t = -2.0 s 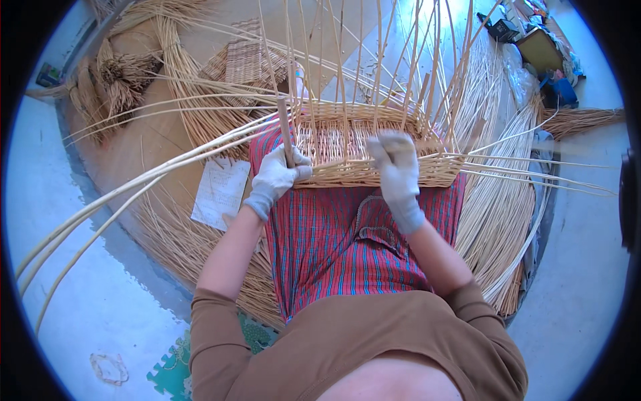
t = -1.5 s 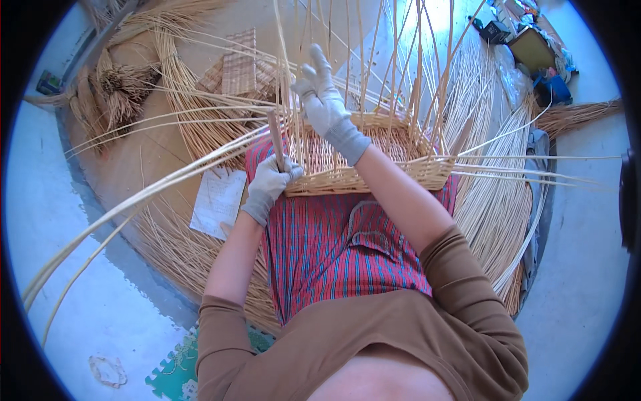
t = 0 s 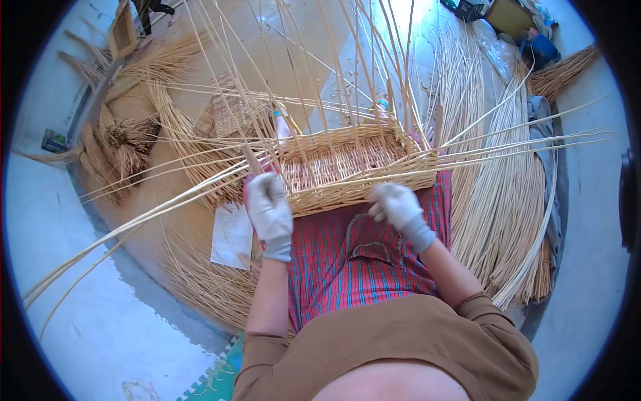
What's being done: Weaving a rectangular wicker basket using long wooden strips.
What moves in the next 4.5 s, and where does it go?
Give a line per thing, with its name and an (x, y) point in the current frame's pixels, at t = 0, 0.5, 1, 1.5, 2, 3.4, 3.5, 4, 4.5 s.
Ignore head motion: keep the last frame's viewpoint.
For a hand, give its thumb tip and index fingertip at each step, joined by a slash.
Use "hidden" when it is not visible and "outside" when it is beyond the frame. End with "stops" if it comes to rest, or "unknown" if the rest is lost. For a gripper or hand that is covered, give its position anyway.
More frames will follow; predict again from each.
unfinished rectangular wicker basket: (351, 168) (351, 167) (346, 167) (347, 169) (352, 170) (340, 170) (333, 164) (308, 177) (362, 146)
left hand: (277, 182)/(272, 179) (312, 181)/(302, 174) (320, 179)/(321, 179) (326, 174)/(325, 189) (373, 169)/(369, 174) (429, 157)/(428, 123) (427, 143)/(422, 105) (444, 187)/(410, 103) (478, 247)/(520, 214)
right hand: (376, 184)/(373, 186) (350, 188)/(352, 187) (406, 170)/(411, 162) (347, 123)/(342, 95) (421, 150)/(428, 139) (437, 163)/(441, 160) (432, 173)/(436, 170) (411, 63)/(415, 43) (466, 117)/(467, 103)

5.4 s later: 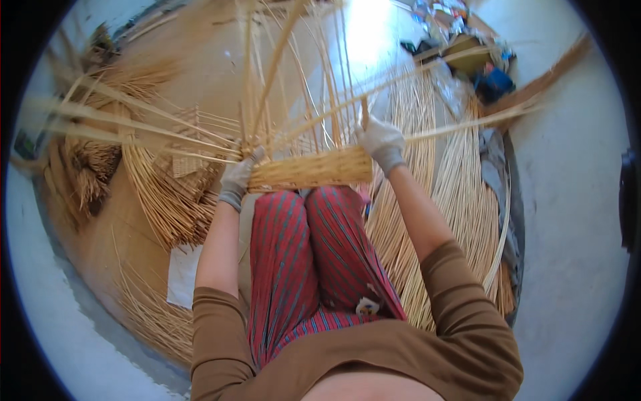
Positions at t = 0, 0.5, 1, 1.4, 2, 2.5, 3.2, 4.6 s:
unfinished rectangular wicker basket: (309, 167) (314, 171) (308, 217) (315, 225) (305, 217) (304, 220) (314, 224) (322, 210)
left hand: (262, 147)/(253, 137) (263, 156)/(253, 144) (237, 198)/(221, 183) (321, 244)/(319, 204) (330, 228)/(323, 195) (257, 245)/(239, 222) (268, 246)/(253, 221) (324, 288)/(327, 300)
right hand: (358, 126)/(372, 125) (366, 139)/(379, 143) (363, 161)/(374, 162) (343, 237)/(335, 189) (337, 217)/(336, 192) (335, 234)/(335, 194) (331, 229)/(331, 209) (329, 294)/(311, 283)

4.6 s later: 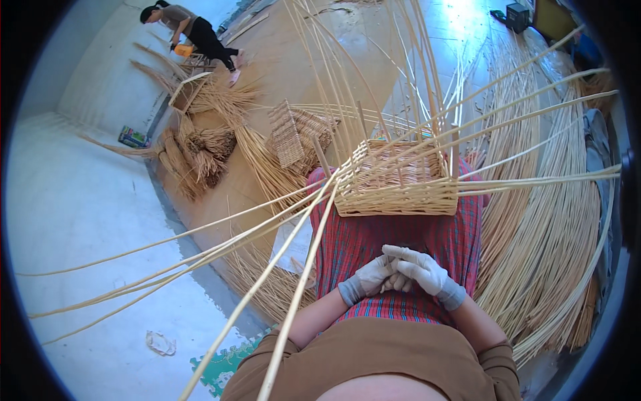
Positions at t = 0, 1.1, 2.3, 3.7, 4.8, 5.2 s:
small white tape measure: hidden (309, 146) (307, 147) (457, 295) stops
long wicker weaving strip: hidden hidden hidden (542, 101) (549, 178) (554, 181)
left hand: (398, 259)/(402, 274) (315, 147)/(316, 139) (309, 147)/(310, 140) (381, 194)/(372, 187) (385, 194)/(372, 191) (376, 190)/(375, 188)
right hand: (400, 266)/(388, 253) (472, 134)/(476, 133) (468, 136)/(466, 130) (433, 187)/(445, 184) (340, 108)/(343, 100) (416, 197)/(415, 193)

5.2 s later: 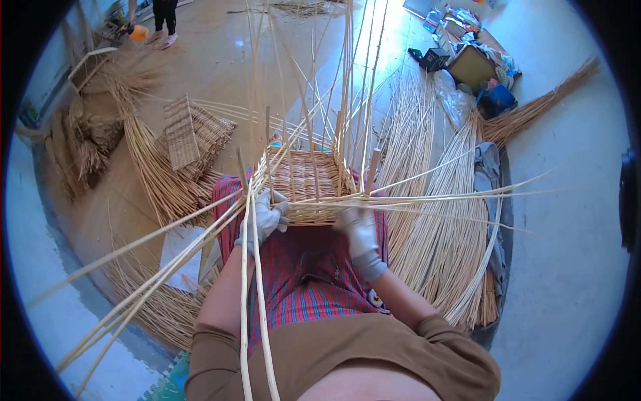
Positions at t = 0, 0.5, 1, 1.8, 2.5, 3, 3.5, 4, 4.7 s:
long wicker weaving strip: hidden hidden hidden (236, 313) (209, 325) (374, 172) (432, 205) (443, 201) (439, 171)
bunch of long wicker strips: (160, 281) (160, 281) (160, 281) (160, 281) (160, 281) (169, 258) stops
left hand: (286, 201)/(284, 199) (285, 198)/(280, 202) (281, 201)/(277, 190) (329, 193)/(321, 203) (231, 240)/(228, 230) (220, 204)/(229, 190) (272, 208)/(249, 190) (272, 203)/(256, 189) (279, 209)/(282, 201)
right hand: (336, 210)/(333, 206) (300, 136)/(302, 102) (386, 194)/(389, 182) (406, 199)/(407, 189) (221, 338)/(222, 318) (352, 177)/(329, 196) (337, 193)/(339, 187) (299, 188)/(297, 181) (351, 194)/(353, 187)

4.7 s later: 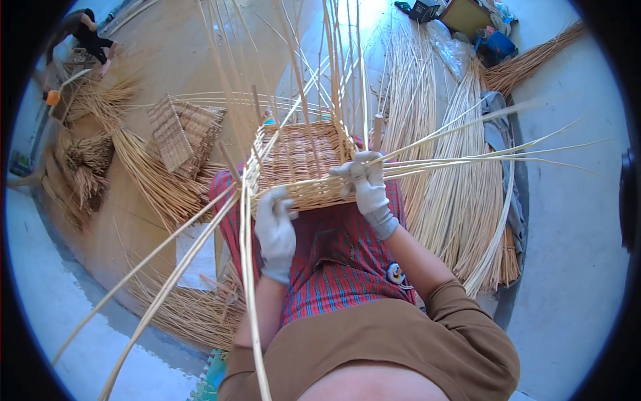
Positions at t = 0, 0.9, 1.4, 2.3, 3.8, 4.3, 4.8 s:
long wicker weaving strip: (451, 130) (462, 113) (472, 152) hidden hidden hidden hidden
long wicker weaving strip: hidden hidden hidden hidden (425, 179) (452, 136) (463, 160)
left hand: (280, 197)/(282, 187) (314, 169)/(316, 164) (341, 163)/(338, 158) (270, 221)/(233, 197) (284, 201)/(268, 173) (294, 186)/(271, 169) (287, 179)/(280, 191)
right hand: (357, 167)/(357, 159) (378, 152)/(364, 152) (430, 158)/(436, 155) (239, 149)/(273, 129) (363, 186)/(344, 180) (350, 160)/(356, 155) (262, 103)/(256, 77)

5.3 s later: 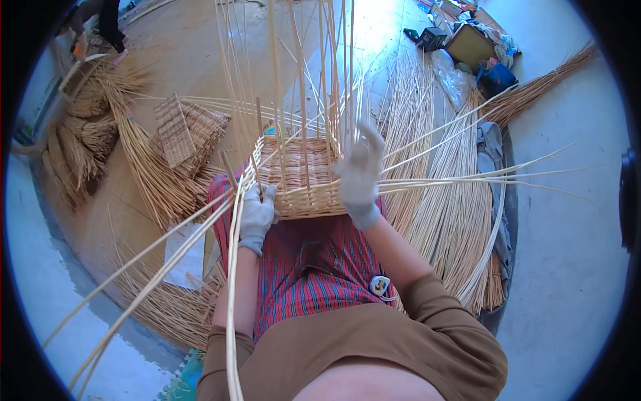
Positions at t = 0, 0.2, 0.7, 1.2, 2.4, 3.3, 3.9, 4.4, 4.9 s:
long wicker weaving strip: (461, 180) (449, 183) (451, 182) (462, 179) (432, 116) hidden hidden hidden hidden
long wicker weaving strip: hidden hidden hidden hidden hidden hidden hidden (208, 323) (374, 137)
bunch of long wicker strips: (155, 281) (155, 281) (155, 281) (155, 281) (155, 281) (155, 281) (155, 281) (168, 292) (166, 250)
left hand: (273, 187)/(271, 195) (273, 187)/(271, 196) (272, 187)/(269, 195) (283, 195)/(279, 180) (321, 181)/(321, 174) (313, 222)/(314, 170) (252, 189)/(248, 189) (217, 224)/(208, 204) (211, 182)/(224, 180)
right hand: (331, 155)/(347, 127) (304, 212)/(308, 182) (273, 115)/(275, 77) (359, 178)/(356, 175) (378, 151)/(375, 138) (339, 217)/(334, 182) (319, 204)/(324, 175) (214, 341)/(212, 314) (375, 151)/(343, 170)

